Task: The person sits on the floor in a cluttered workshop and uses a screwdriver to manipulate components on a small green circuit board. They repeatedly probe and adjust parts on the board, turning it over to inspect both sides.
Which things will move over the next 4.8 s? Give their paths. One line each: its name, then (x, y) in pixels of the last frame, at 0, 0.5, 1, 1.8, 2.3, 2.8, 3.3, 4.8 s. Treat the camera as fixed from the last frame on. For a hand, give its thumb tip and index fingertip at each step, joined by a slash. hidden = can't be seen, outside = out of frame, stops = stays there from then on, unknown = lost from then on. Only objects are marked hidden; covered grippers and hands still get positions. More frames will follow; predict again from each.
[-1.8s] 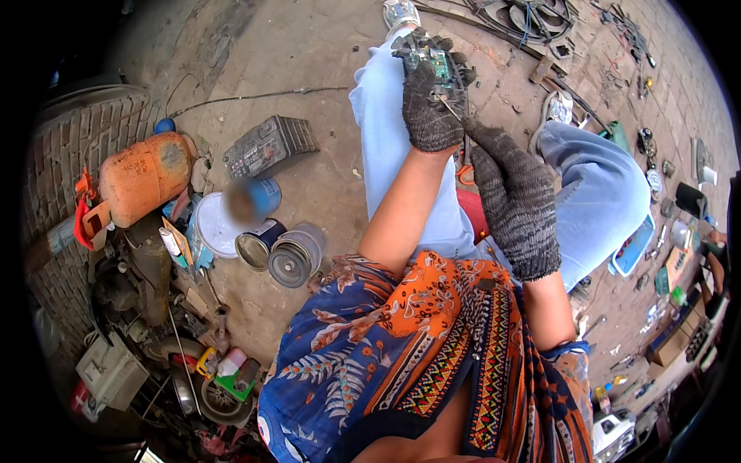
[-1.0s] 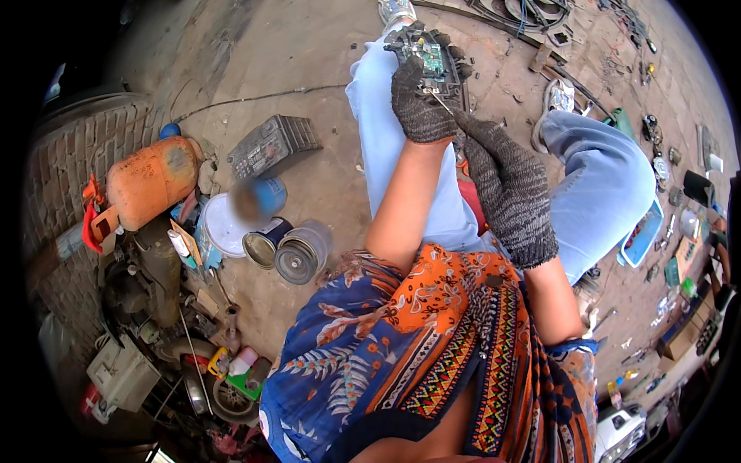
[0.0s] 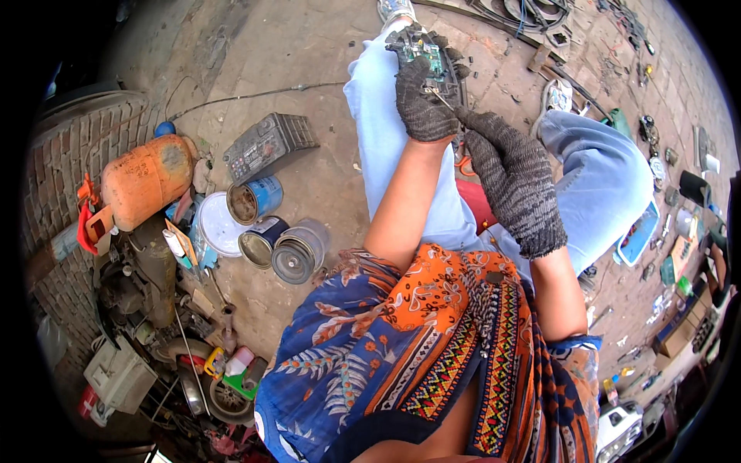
green circuit board in black housing: (427, 61) (426, 61) (425, 59) (419, 69) (406, 64) (424, 64) (428, 63) (436, 77)
green-handled screwdriver: (457, 115) (451, 101) (458, 114) (455, 118) (461, 116) (464, 114) (470, 106) (462, 118)
left hand: (413, 62)/(422, 39) (415, 61)/(426, 39) (407, 59)/(421, 34) (405, 72)/(413, 48) (373, 63)/(403, 35) (385, 60)/(423, 33) (374, 53)/(429, 33) (412, 63)/(433, 58)
right hand: (475, 141)/(465, 120) (459, 128)/(454, 103) (482, 148)/(472, 120) (470, 143)/(460, 122) (478, 139)/(472, 119) (480, 143)/(475, 119) (487, 138)/(482, 109) (476, 151)/(473, 128)

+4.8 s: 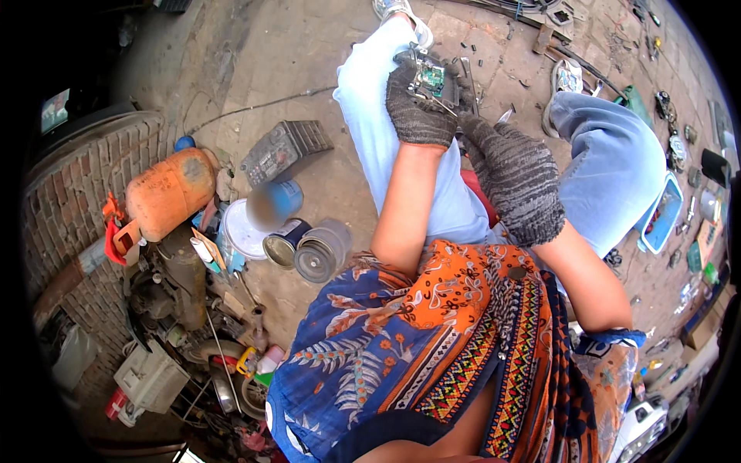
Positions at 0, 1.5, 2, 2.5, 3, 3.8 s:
green-handled screwdriver: (460, 118) (462, 131) (469, 130) (469, 128) (467, 125) (463, 122)

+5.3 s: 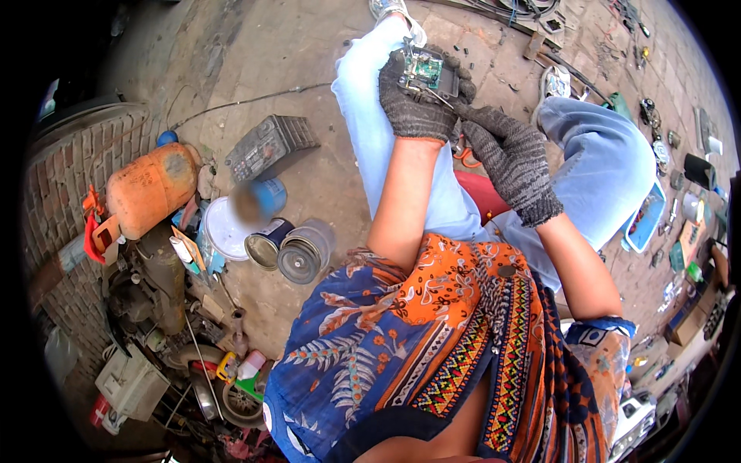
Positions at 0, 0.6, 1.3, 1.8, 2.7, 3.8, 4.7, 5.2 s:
green circuit board in black housing: (428, 74) (427, 75) (426, 76) (432, 77) (436, 73) (446, 79) (444, 76) (438, 74)
green-handled screwdriver: (456, 111) (455, 110) (456, 110) (454, 111) (490, 108) (511, 107) (468, 133) (456, 130)
left hand: (395, 57)/(435, 50) (394, 59)/(434, 52) (391, 61)/(430, 51) (397, 61)/(438, 51) (394, 64)/(439, 41) (405, 68)/(458, 46) (391, 78)/(442, 47) (396, 73)/(440, 47)
right hand: (470, 132)/(463, 114) (468, 127)/(460, 112) (466, 118)/(462, 116) (472, 141)/(463, 123) (498, 123)/(494, 108) (484, 123)/(502, 109) (481, 161)/(479, 134) (470, 160)/(464, 134)

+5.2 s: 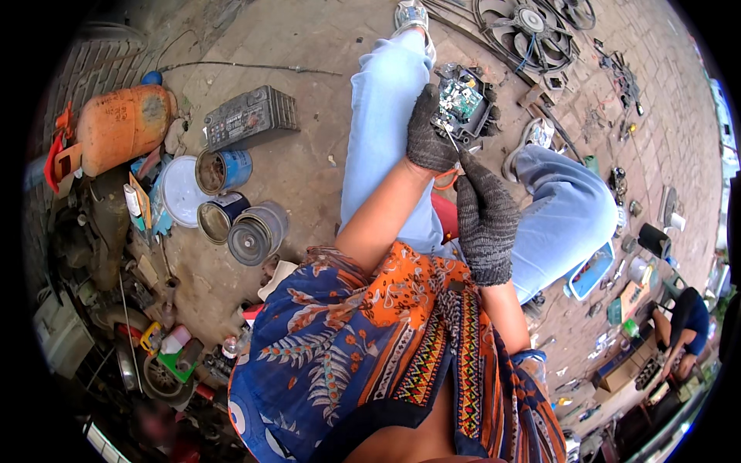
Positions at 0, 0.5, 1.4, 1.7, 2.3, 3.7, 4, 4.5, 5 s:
green-handled screwdriver: (462, 156) (453, 144) (473, 153) (462, 146) (526, 130) (470, 159) (462, 155) (472, 154) (471, 147)
left hand: (427, 88)/(472, 78) (423, 82)/(454, 72) (425, 84)/(473, 85) (425, 83)/(467, 80) (436, 83)/(472, 85) (425, 87)/(475, 85) (423, 88)/(461, 79) (421, 78)/(470, 79) (422, 76)/(468, 75)
right hand: (466, 187)/(468, 162) (457, 171)/(460, 148) (485, 177)/(483, 157) (469, 168)/(469, 148) (514, 147)/(514, 130) (483, 178)/(478, 162) (471, 182)/(469, 164) (480, 182)/(481, 158) (475, 166)/(471, 152)

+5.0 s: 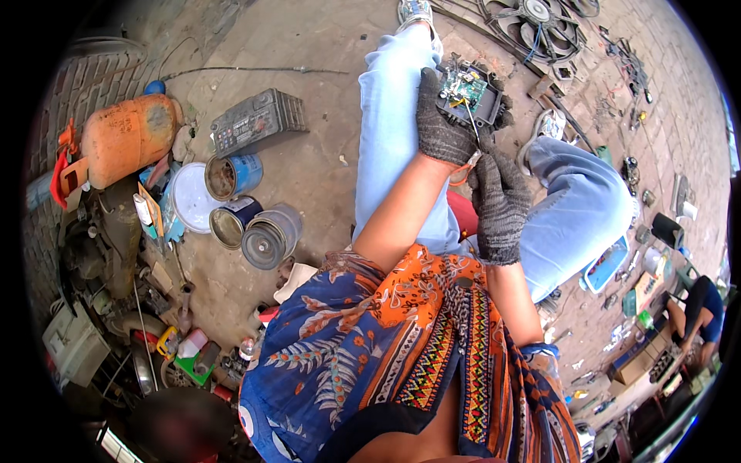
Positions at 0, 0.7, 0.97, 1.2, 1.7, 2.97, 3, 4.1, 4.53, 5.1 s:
green-handled screwdriver: (479, 142) (491, 159) (495, 158) (506, 134) (502, 132) (489, 162) (490, 163) (496, 148) (494, 146) (492, 142)
left hand: (425, 72)/(472, 68) (424, 82)/(469, 62) (423, 84)/(468, 61) (434, 81)/(474, 66) (453, 77)/(479, 74) (428, 83)/(476, 71) (429, 83)/(477, 71) (436, 72)/(473, 74) (446, 72)/(469, 80) (450, 73)/(474, 75)
right hand: (484, 162)/(480, 147) (491, 175)/(491, 163) (486, 172)/(493, 159) (486, 147)/(502, 136) (487, 126)/(482, 125) (497, 177)/(496, 156) (498, 177)/(497, 155) (499, 165)/(496, 152) (502, 164)/(499, 149) (499, 161)/(498, 145)

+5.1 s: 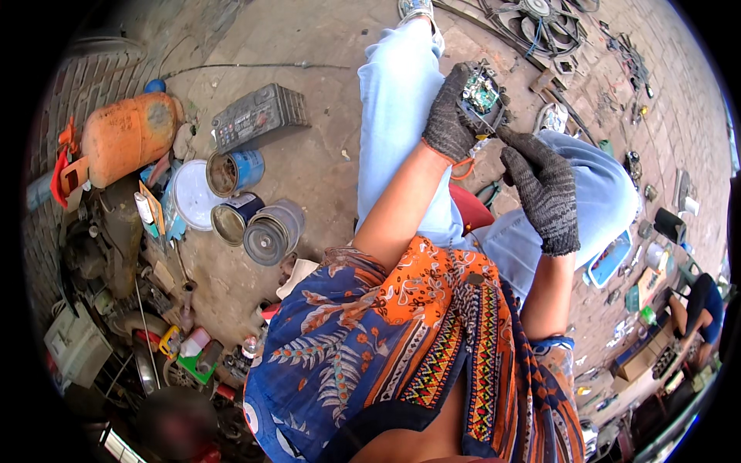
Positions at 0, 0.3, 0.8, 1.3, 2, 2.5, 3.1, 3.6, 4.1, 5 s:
green circuit board in black housing: (482, 97) (479, 96) (484, 104) (485, 99) (481, 111) (487, 110) (497, 115) (510, 117) (513, 128) (522, 123)
green-handled screwdriver: (500, 137) (500, 137) (517, 143) (517, 150) (518, 130) (522, 117) (541, 110) (546, 123) (538, 131) (561, 143)
left hand: (456, 67)/(481, 69) (450, 67)/(485, 71) (453, 66)/(493, 74) (446, 69)/(497, 71) (473, 124)/(507, 84) (447, 86)/(504, 77) (472, 81)/(510, 85) (517, 124)/(523, 97) (519, 160)/(510, 106) (529, 151)/(505, 84)
right hand: (508, 156)/(506, 140) (510, 155)/(509, 139) (521, 152)/(526, 144) (519, 159)/(525, 151) (504, 141)/(519, 128) (504, 125)/(512, 121) (527, 124)/(522, 122) (523, 134)/(541, 126) (513, 149)/(529, 136) (544, 143)/(549, 141)

